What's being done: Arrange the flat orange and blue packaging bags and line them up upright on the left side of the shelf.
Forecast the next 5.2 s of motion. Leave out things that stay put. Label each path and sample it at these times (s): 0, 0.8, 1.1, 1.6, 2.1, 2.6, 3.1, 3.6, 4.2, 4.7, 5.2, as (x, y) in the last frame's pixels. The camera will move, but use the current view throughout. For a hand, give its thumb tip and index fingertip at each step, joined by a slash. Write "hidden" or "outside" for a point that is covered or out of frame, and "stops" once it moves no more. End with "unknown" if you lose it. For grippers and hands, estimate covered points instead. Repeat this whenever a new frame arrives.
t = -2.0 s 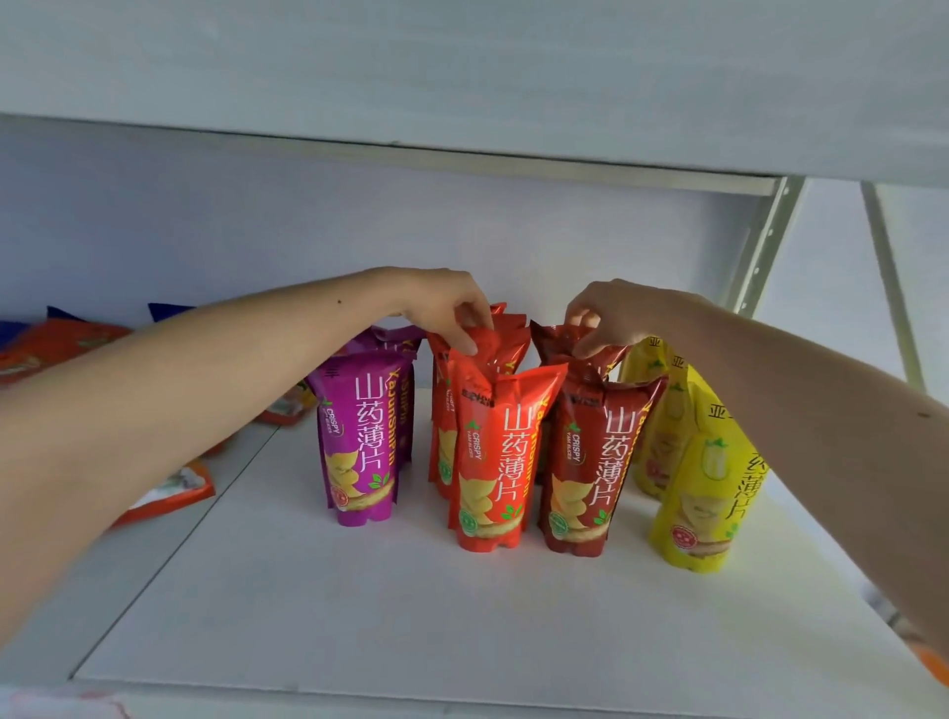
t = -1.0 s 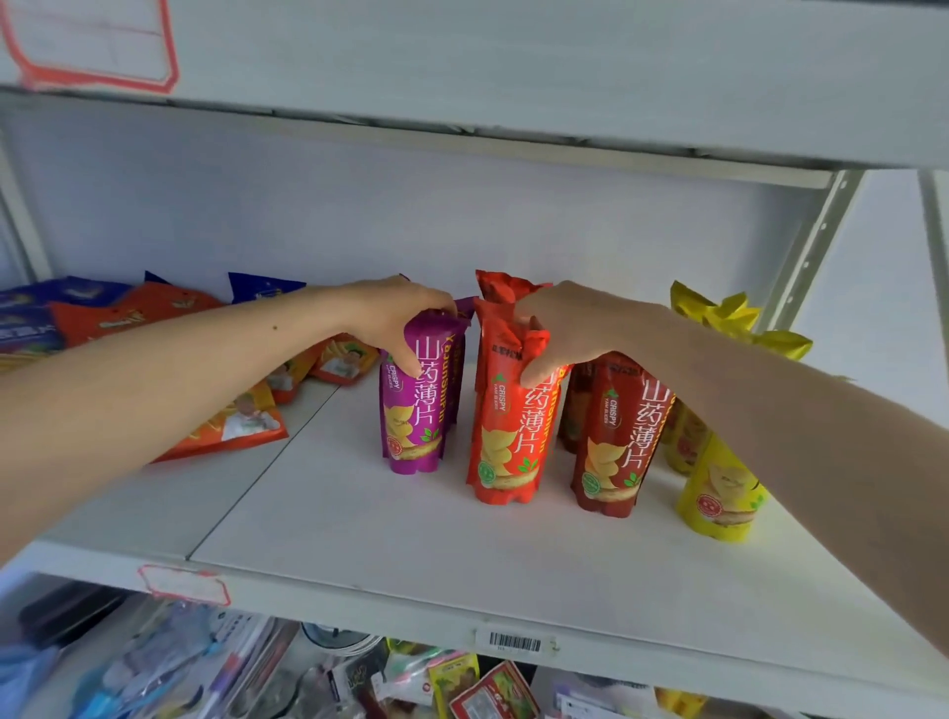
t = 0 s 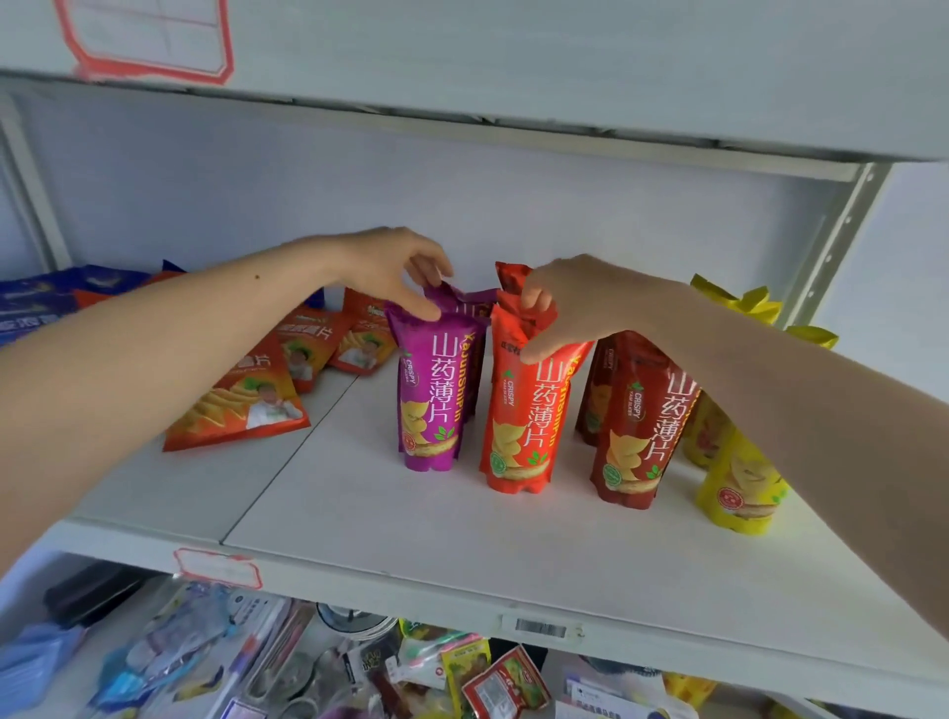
purple yam chip pouch: (434, 388) (410, 382) (413, 385) (413, 374) stops
flat orange chip bag: (365, 332) (365, 332) (365, 332) (365, 332) (365, 332) (365, 332) (365, 332) (348, 321) (316, 264) (321, 266) (276, 271)
flat orange chip bag: (307, 348) (307, 348) (307, 348) (307, 348) (307, 348) (307, 348) (307, 348) (293, 350) (302, 335) (315, 331) (283, 327)
left hand: (442, 319)/(455, 279) (439, 313)/(462, 295) (434, 316)/(458, 296) (392, 289)/(414, 241) (206, 353)/(240, 308) (217, 359)/(243, 328) (213, 372)/(255, 347) (276, 353)/(294, 330) (310, 319)/(304, 292) (345, 315)/(339, 320) (335, 321)/(332, 319)
right hand: (518, 357)/(522, 306) (416, 348)/(444, 323) (417, 357)/(440, 321) (375, 322)/(392, 270) (226, 368)/(248, 328) (231, 354)/(268, 353) (298, 324)/(353, 328) (342, 327)/(390, 342) (323, 319)/(356, 303) (342, 320)/(386, 318) (311, 350)/(370, 330)

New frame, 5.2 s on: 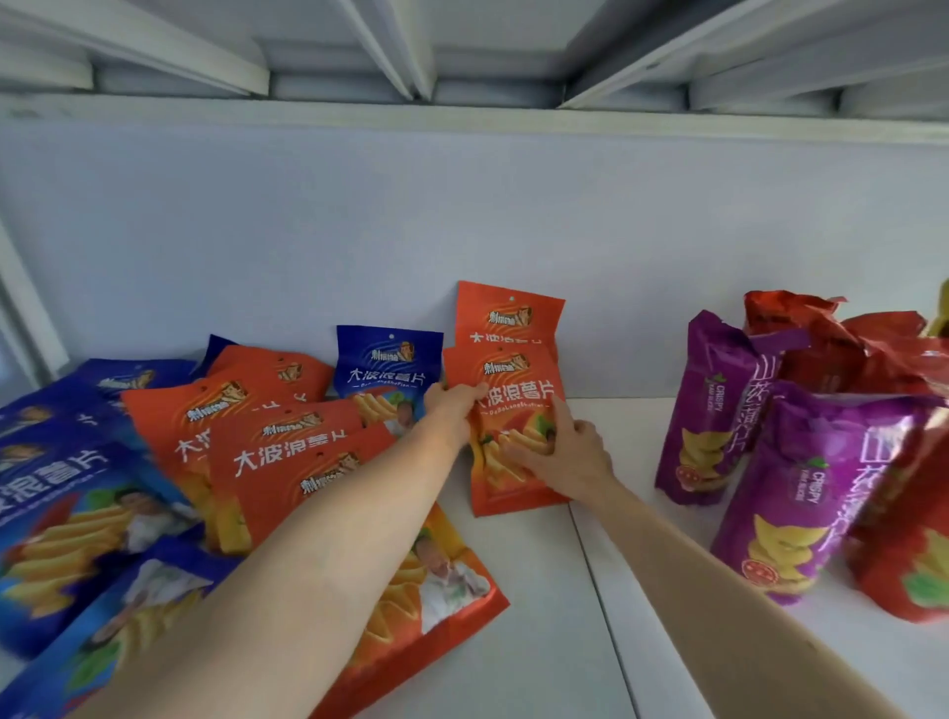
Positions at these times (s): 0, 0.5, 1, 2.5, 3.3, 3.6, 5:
flat orange chip bag: (509, 427) (519, 428) (516, 366) stops
flat orange chip bag: (279, 445) (279, 445) (279, 445) (295, 420) (417, 325) (521, 401) (523, 399)
flat orange chip bag: (403, 586) (403, 586) (403, 586) (349, 545) (440, 494) (551, 557) (534, 532)
left hand: (495, 390)/(474, 385) (496, 382)/(480, 390) (465, 380)/(434, 356) (304, 438)/(242, 408) (406, 342)/(357, 304) (509, 411)/(477, 372) (346, 418)/(322, 368)
right hand: (503, 441)/(554, 397) (507, 447)/(561, 420) (509, 434)/(552, 406) (323, 546)/(408, 483) (429, 471)/(493, 430) (534, 530)/(574, 505) (455, 464)/(510, 418)

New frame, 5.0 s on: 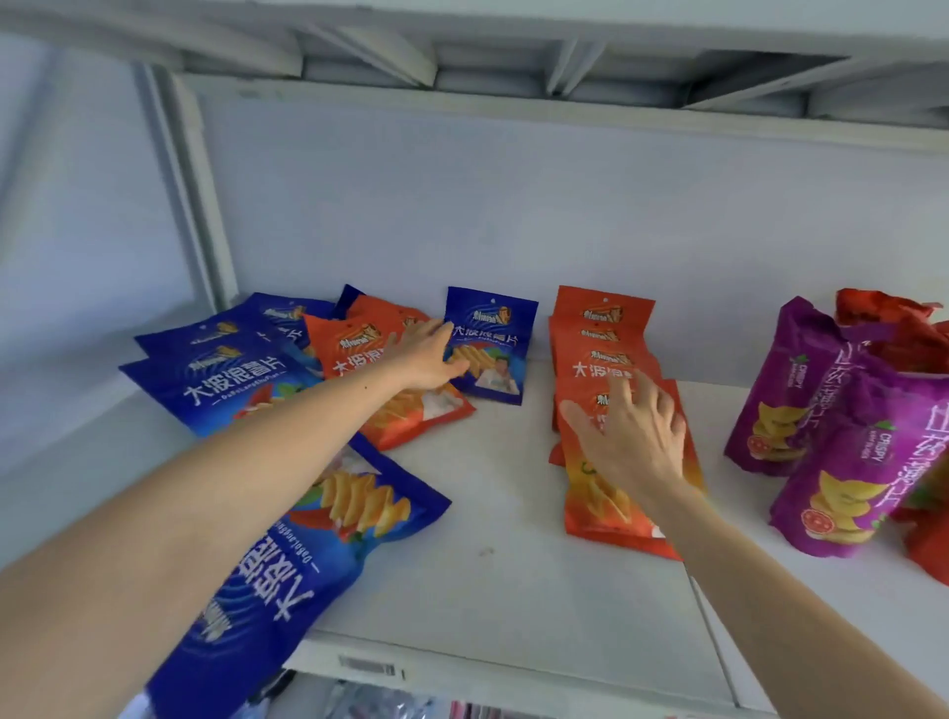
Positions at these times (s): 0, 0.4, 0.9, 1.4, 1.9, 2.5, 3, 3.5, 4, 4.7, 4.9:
flat orange chip bag: (389, 313) (389, 313) (389, 313) (390, 345) (410, 276) (479, 225) (631, 390) (600, 563) (571, 513) (569, 477) (572, 487)
flat orange chip bag: (385, 383) (385, 383) (401, 387) (445, 414) (443, 378) (508, 360) (697, 544) (711, 596) (664, 517) (657, 489) (665, 498)
left hand: (467, 358)/(446, 317) (364, 361)/(310, 319) (346, 306)/(312, 299) (386, 339)/(364, 329) (387, 257)/(396, 269) (448, 221)/(470, 237) (627, 388)/(655, 424) (629, 409)/(581, 396) (638, 456)/(592, 418) (632, 420)/(596, 386) (633, 430)/(579, 377)
right hand: (563, 398)/(608, 372) (397, 406)/(452, 379) (389, 407)/(471, 367) (417, 427)/(505, 396) (419, 405)/(515, 369) (489, 390)/(597, 366) (678, 582)/(780, 568) (654, 589)/(720, 522) (610, 505)/(665, 468) (606, 474)/(663, 441) (609, 487)/(668, 450)

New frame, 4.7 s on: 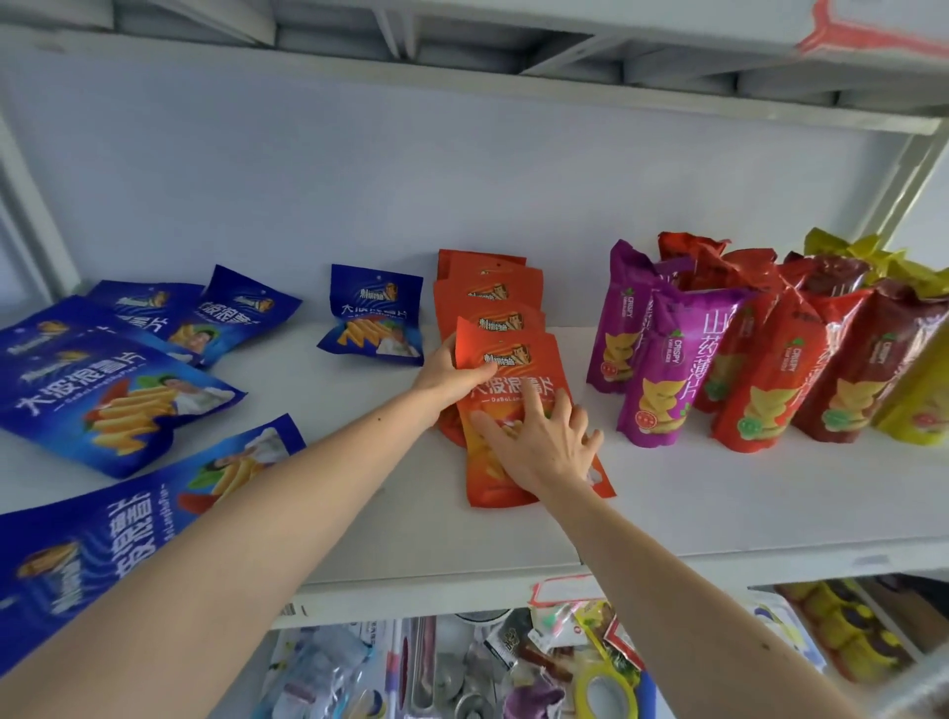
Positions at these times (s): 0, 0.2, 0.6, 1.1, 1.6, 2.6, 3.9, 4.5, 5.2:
flat blue chip bag: (126, 526) (126, 526) (126, 526) (137, 561) (138, 489) (237, 345) (293, 294) (139, 275) (139, 275)
left hand: (501, 360)/(472, 335) (501, 367)/(454, 328) (419, 394)/(374, 341) (254, 466)/(209, 447) (290, 431)/(265, 402) (317, 336)/(296, 326) (369, 308)/(344, 330) (271, 299)/(235, 289) (96, 343)/(23, 353)
right hand: (478, 408)/(528, 374) (481, 417)/(532, 380) (453, 421)/(497, 391) (273, 490)/(331, 451) (290, 474)/(301, 407) (333, 382)/(414, 362) (341, 358)/(395, 335) (286, 334)/(311, 317) (88, 383)/(190, 341)

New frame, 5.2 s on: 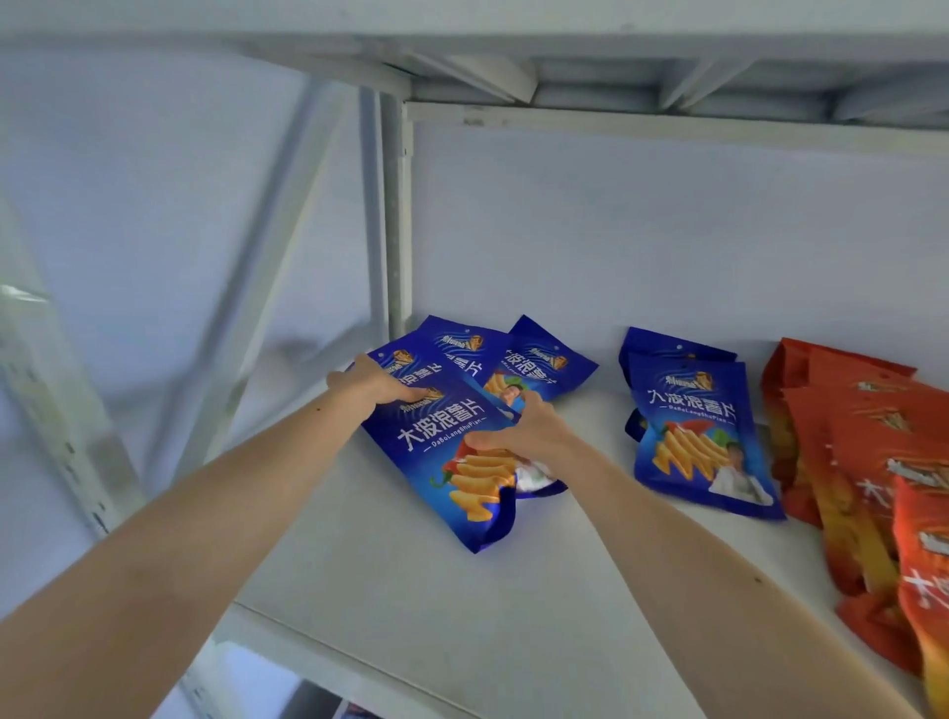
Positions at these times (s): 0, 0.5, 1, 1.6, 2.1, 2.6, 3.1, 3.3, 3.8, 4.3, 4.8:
flat blue chip bag: (460, 452) (488, 441) (609, 442) (716, 551) (715, 534) (712, 512) (727, 515) stops
flat blue chip bag: (403, 363) (457, 315) (626, 312) (687, 424) (691, 415) (687, 399) stops
flat blue chip bag: (463, 350) (463, 350) (463, 350) (463, 350) (463, 350) (463, 350) (463, 350) (463, 350) (441, 387) (472, 410) (496, 406)
flat blue chip bag: (534, 368) (534, 368) (534, 368) (534, 368) (534, 368) (534, 368) (534, 368) (534, 368) (531, 368) (540, 354) (544, 307)
left hand: (449, 389)/(382, 379) (466, 359)/(391, 279) (598, 380)/(572, 358) (704, 472)/(665, 452) (700, 457)/(656, 417) (688, 431)/(649, 399) (539, 367)/(510, 341) (468, 360)/(430, 332) (460, 391)/(440, 369) (485, 375)/(468, 375) (498, 369)/(493, 369)
right hand: (454, 436)/(513, 398) (488, 427)/(515, 412) (609, 430)/(658, 415) (726, 493)/(808, 498) (681, 515)/(733, 491) (679, 502)/(727, 473) (599, 423)/(636, 409) (514, 417)/(540, 409) (490, 385)/(491, 398) (498, 402)/(527, 405) (524, 375)/(549, 387)

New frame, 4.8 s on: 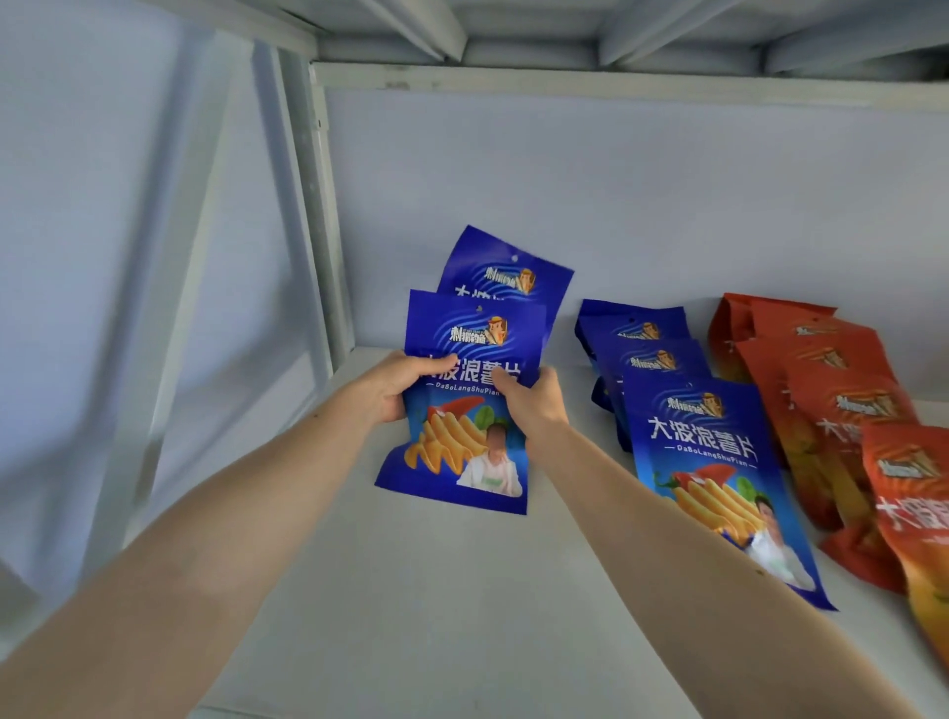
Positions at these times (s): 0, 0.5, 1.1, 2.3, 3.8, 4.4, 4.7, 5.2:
flat blue chip bag: (464, 400) (559, 413) (800, 645) (757, 608) (711, 519) stops
flat blue chip bag: (504, 289) (575, 252) (790, 460) (708, 451) (686, 387) stops
left hand: (465, 362)/(457, 362) (541, 355)/(533, 347) (793, 548)/(712, 525) (758, 521)/(714, 469) (730, 461)/(695, 414) (758, 458)/(720, 401) (845, 559)/(795, 486) (852, 561)/(794, 480)
right hand: (492, 365)/(518, 373) (605, 363)/(624, 364) (872, 576)/(872, 579) outside/(808, 580) (710, 621)/(762, 503) (791, 639)/(823, 522) outside outside

